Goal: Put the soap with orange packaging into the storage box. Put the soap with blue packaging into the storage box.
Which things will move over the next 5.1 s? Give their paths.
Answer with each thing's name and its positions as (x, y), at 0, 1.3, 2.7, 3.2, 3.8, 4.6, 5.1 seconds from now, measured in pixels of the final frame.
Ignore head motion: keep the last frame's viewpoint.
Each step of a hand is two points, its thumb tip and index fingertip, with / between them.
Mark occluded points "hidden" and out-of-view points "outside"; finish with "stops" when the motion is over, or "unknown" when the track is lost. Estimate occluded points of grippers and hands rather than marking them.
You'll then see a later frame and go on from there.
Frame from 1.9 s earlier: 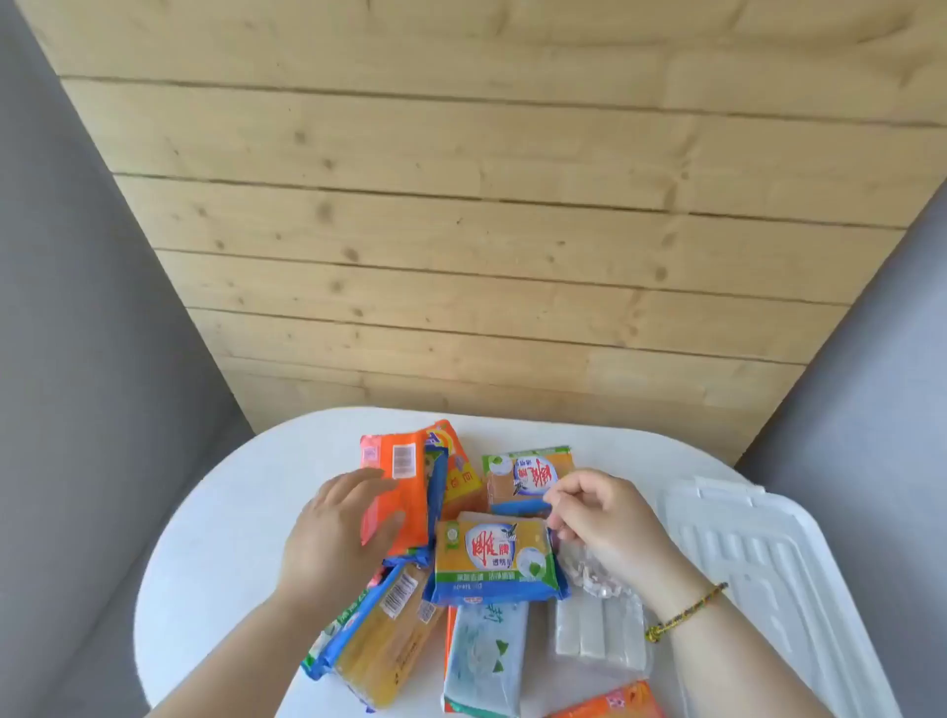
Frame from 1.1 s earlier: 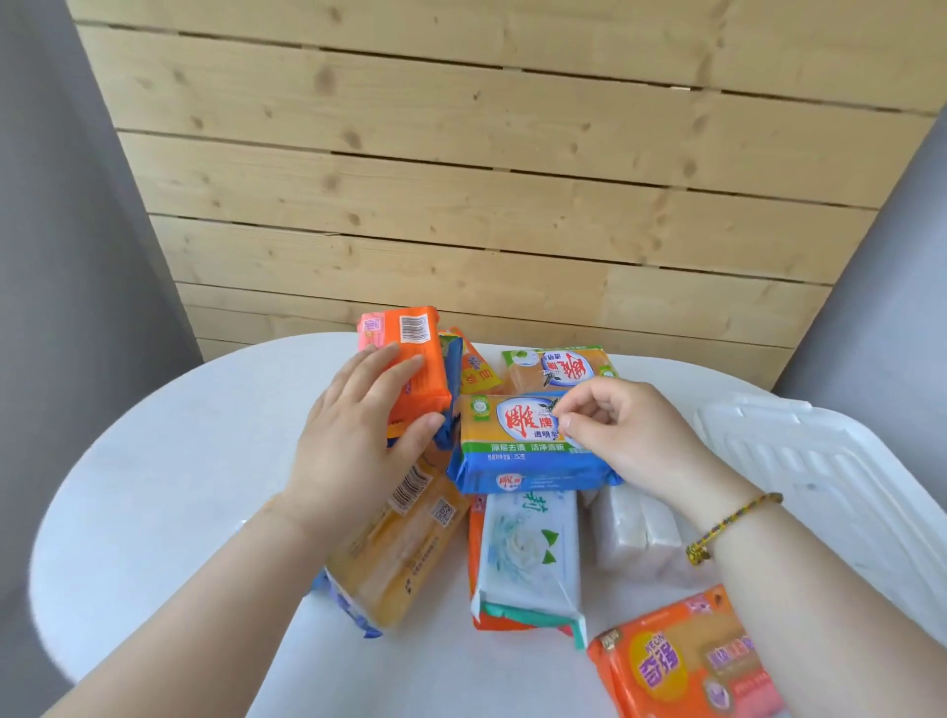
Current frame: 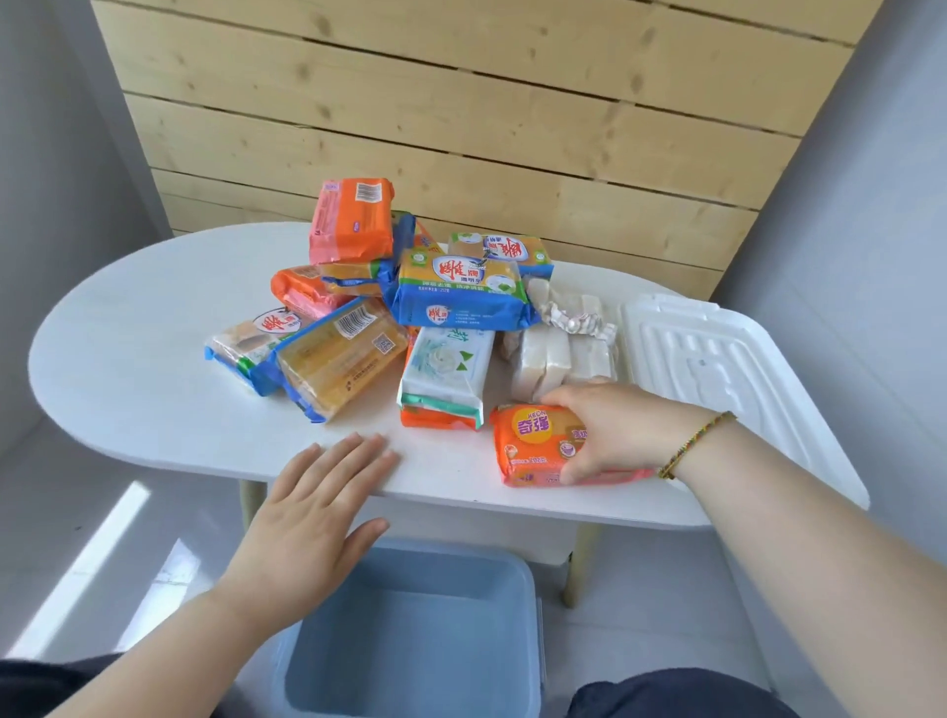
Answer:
orange-wrapped soap bar: (570, 444) (451, 631) (338, 649) (335, 639) stops
blue-wrapped soap bar: (460, 289) (460, 289) (460, 289) (460, 289) (460, 289) (461, 289) (354, 604)
left hand: (392, 493)/(388, 460) (299, 618)/(289, 598) (307, 636)/(310, 610) (293, 632)/(301, 602) (295, 641)/(290, 623) (299, 624)/(299, 611) (294, 627)/(299, 609)
right hand: (547, 479)/(525, 396) (403, 631)/(440, 581) (339, 653)/(343, 642) (347, 651)/(340, 628) (461, 275)/(485, 246) (417, 318)/(437, 239) (336, 668)/(333, 538)

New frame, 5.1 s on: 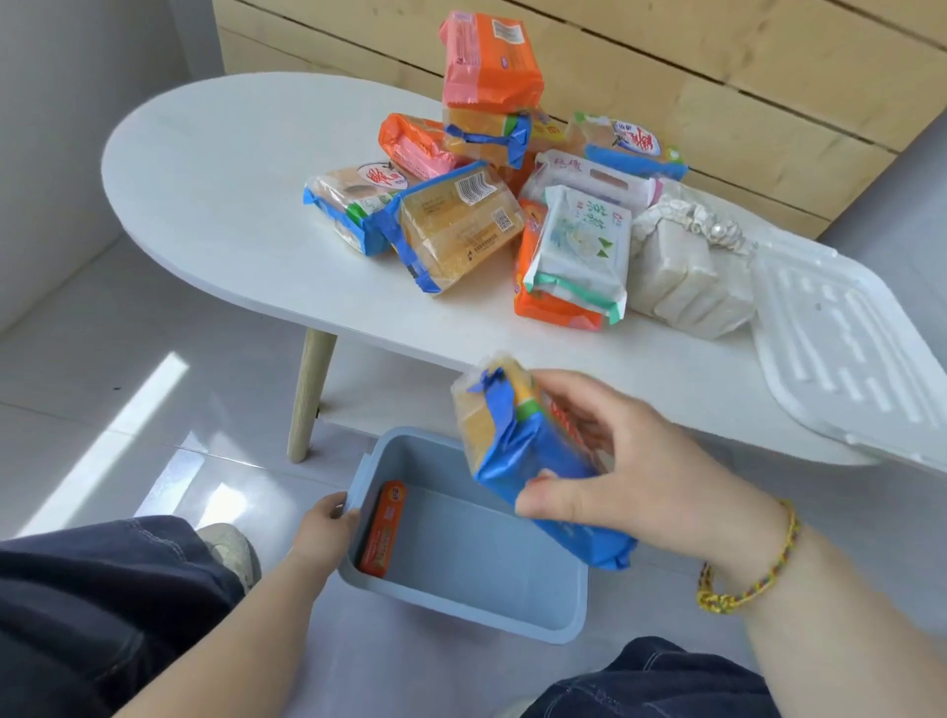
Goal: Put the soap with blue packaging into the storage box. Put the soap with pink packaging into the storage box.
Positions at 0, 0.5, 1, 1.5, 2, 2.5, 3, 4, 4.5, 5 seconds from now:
blue-wrapped soap bar: (542, 463) (452, 536) (415, 539) (405, 539) (410, 528) stops
pink and orange soap bar: (491, 64) (491, 64) (491, 64) (491, 64) (491, 64) (491, 64) (482, 54) (564, 169) (500, 522) (463, 517)
left hand: (352, 508)/(352, 493) (359, 498)/(360, 477) (358, 502)/(359, 478) (360, 502)/(354, 466) (358, 502)/(358, 468) (361, 385)/(381, 384) (328, 272)/(305, 214) (385, 358)/(399, 334) (370, 485)/(366, 456) (358, 501)/(365, 463)
right hand: (510, 528)/(495, 398) (432, 508)/(447, 502) (404, 519)/(419, 516) (396, 525)/(409, 518) (424, 512)/(434, 489) (499, 322)/(494, 301) (438, 36)/outside (536, 224)/(601, 123) (503, 549)/(505, 493) (443, 530)/(474, 504)

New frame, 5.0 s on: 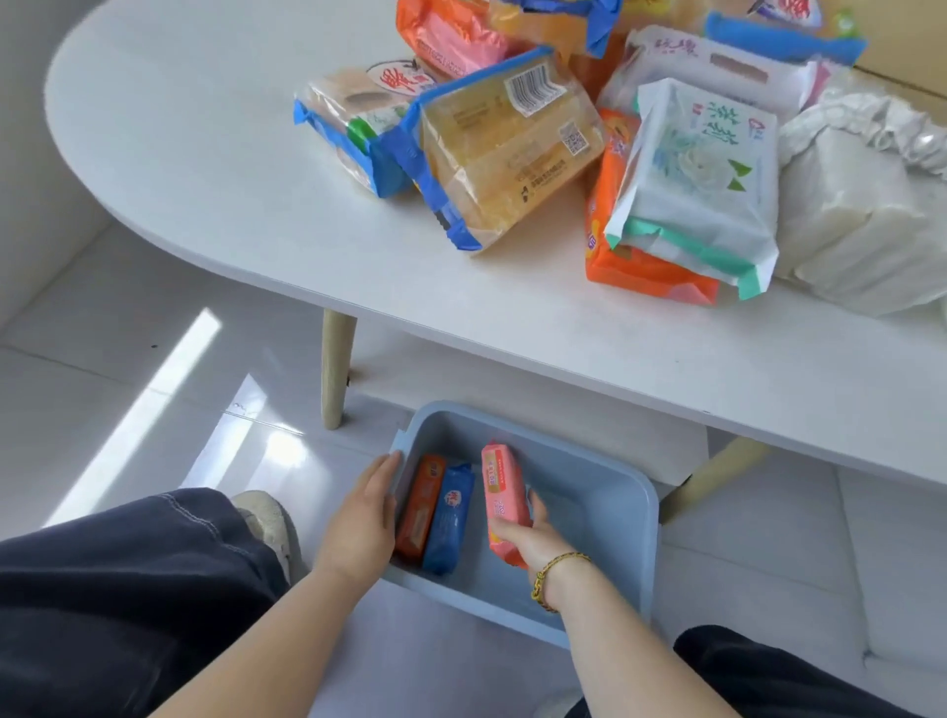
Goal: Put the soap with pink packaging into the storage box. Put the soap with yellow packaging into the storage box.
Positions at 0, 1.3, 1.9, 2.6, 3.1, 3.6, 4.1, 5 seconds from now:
pink and orange soap bar: (506, 503) (472, 527) (475, 513) stops
yellow soap bar with blue trim: (555, 21) (555, 21) (555, 21) outside outside (674, 562) (550, 539) (494, 539)
left hand: (389, 487)/(397, 443) (383, 490)/(397, 440) (382, 293)/(418, 249) (390, 216)/(326, 105) (390, 219)/(333, 124) (397, 466)/(411, 414) (396, 488)/(386, 429) (416, 497)/(388, 435)
right hand: (483, 520)/(519, 488) (467, 538)/(497, 474) (595, 365)/(602, 298) outside outside (691, 639)/(695, 408) (543, 553)/(562, 494) (477, 550)/(500, 510)

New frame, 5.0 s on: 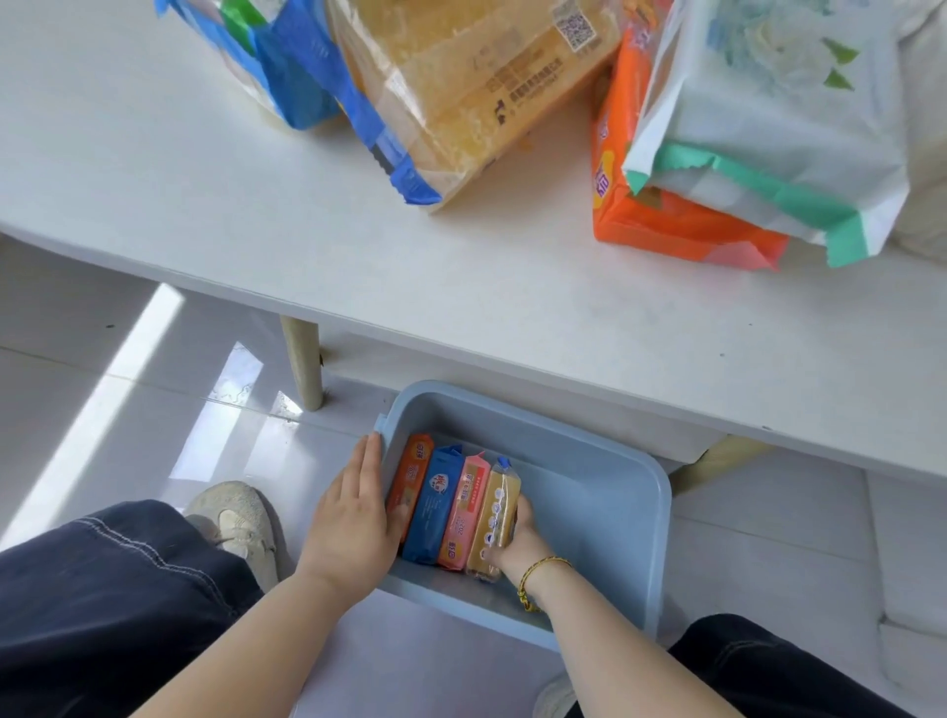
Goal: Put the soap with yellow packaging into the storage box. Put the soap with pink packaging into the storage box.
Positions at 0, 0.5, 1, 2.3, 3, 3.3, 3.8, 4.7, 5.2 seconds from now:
pink and orange soap bar: outside outside outside outside outside outside outside (592, 546) (534, 544)
left hand: (404, 488)/(368, 420) (402, 487)/(368, 416) (395, 474)/(420, 413) (365, 187)/(321, 87) (370, 116)/(318, 188) (371, 120)/(320, 197) (346, 111)/(314, 192) (370, 491)/(345, 444) (359, 498)/(358, 425)
right hand: (475, 536)/(500, 490) (483, 516)/(512, 483) (540, 518)/(517, 524) outside outside outside outside (576, 526)/(565, 527) (519, 519)/(525, 537)

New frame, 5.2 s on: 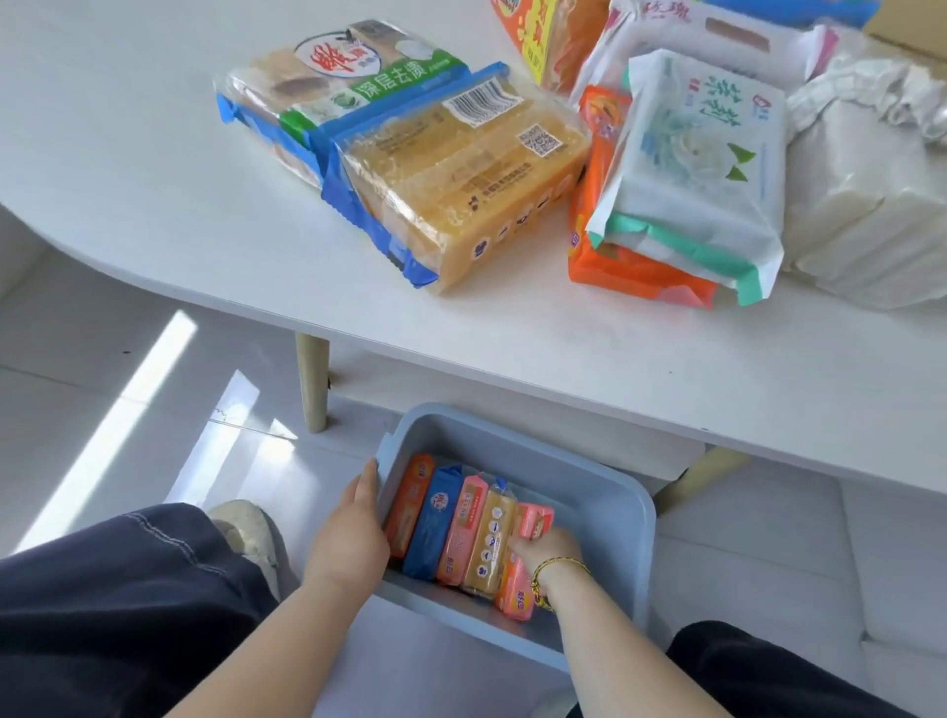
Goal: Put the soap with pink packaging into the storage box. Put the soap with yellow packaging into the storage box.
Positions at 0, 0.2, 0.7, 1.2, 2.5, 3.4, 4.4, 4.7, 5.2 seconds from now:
yellow soap bar with barcode: (456, 172) (456, 172) (456, 172) (456, 172) (454, 122) (573, 556) (548, 570) stops
left hand: (361, 515)/(362, 445) (361, 517)/(355, 446) (359, 517)/(366, 443) (375, 454)/(409, 410) (249, 408)/(222, 222) (454, 579)/(415, 462) (465, 617)/(426, 479) (462, 597)/(424, 476) (401, 437)/(422, 407)
right hand: (512, 537)/(517, 553) (499, 531)/(509, 551) (530, 550)/(522, 569) (512, 447)/(472, 412) (440, 256)/outside (549, 533)/(556, 526) (550, 549)/(532, 563) (568, 547)/(560, 555) (536, 505)/(501, 482)

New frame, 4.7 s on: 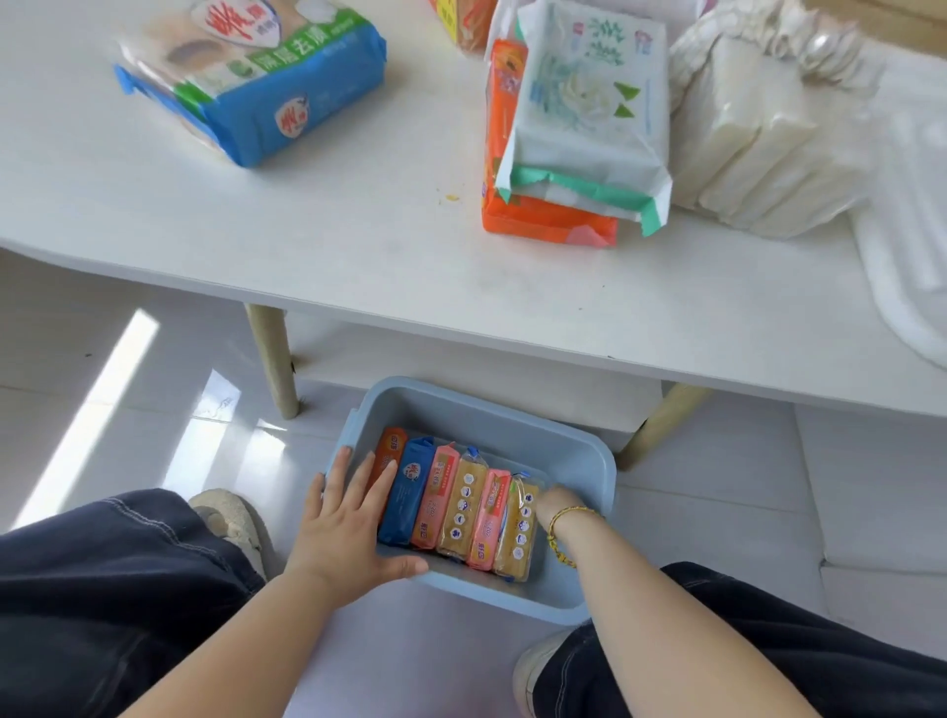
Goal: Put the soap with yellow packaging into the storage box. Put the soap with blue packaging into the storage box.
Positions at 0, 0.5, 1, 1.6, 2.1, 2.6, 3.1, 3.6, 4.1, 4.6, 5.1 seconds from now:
pale soap bar in blue-green wrapper: (249, 68) (249, 68) (249, 68) (205, 58) (191, 69) (578, 512) (553, 517) (548, 511) (550, 545) (551, 540) (548, 537)
left hand: (434, 554)/(391, 446) (329, 389)/(351, 362) (171, 219)/(103, 116) (151, 231)/(111, 120) (65, 298)/(234, 319) (372, 468)/(375, 390) (403, 558)/(386, 437) (409, 562)/(388, 446) stops
right hand: (538, 501)/(531, 510) (472, 447)/(444, 432) (342, 73)/outside (227, 65)/outside (225, 141)/outside (569, 508)/(573, 456) (556, 509)/(569, 441) (552, 523)/(565, 486) (535, 509)/(552, 468) (553, 547)/(540, 483) (541, 530)/(535, 474)

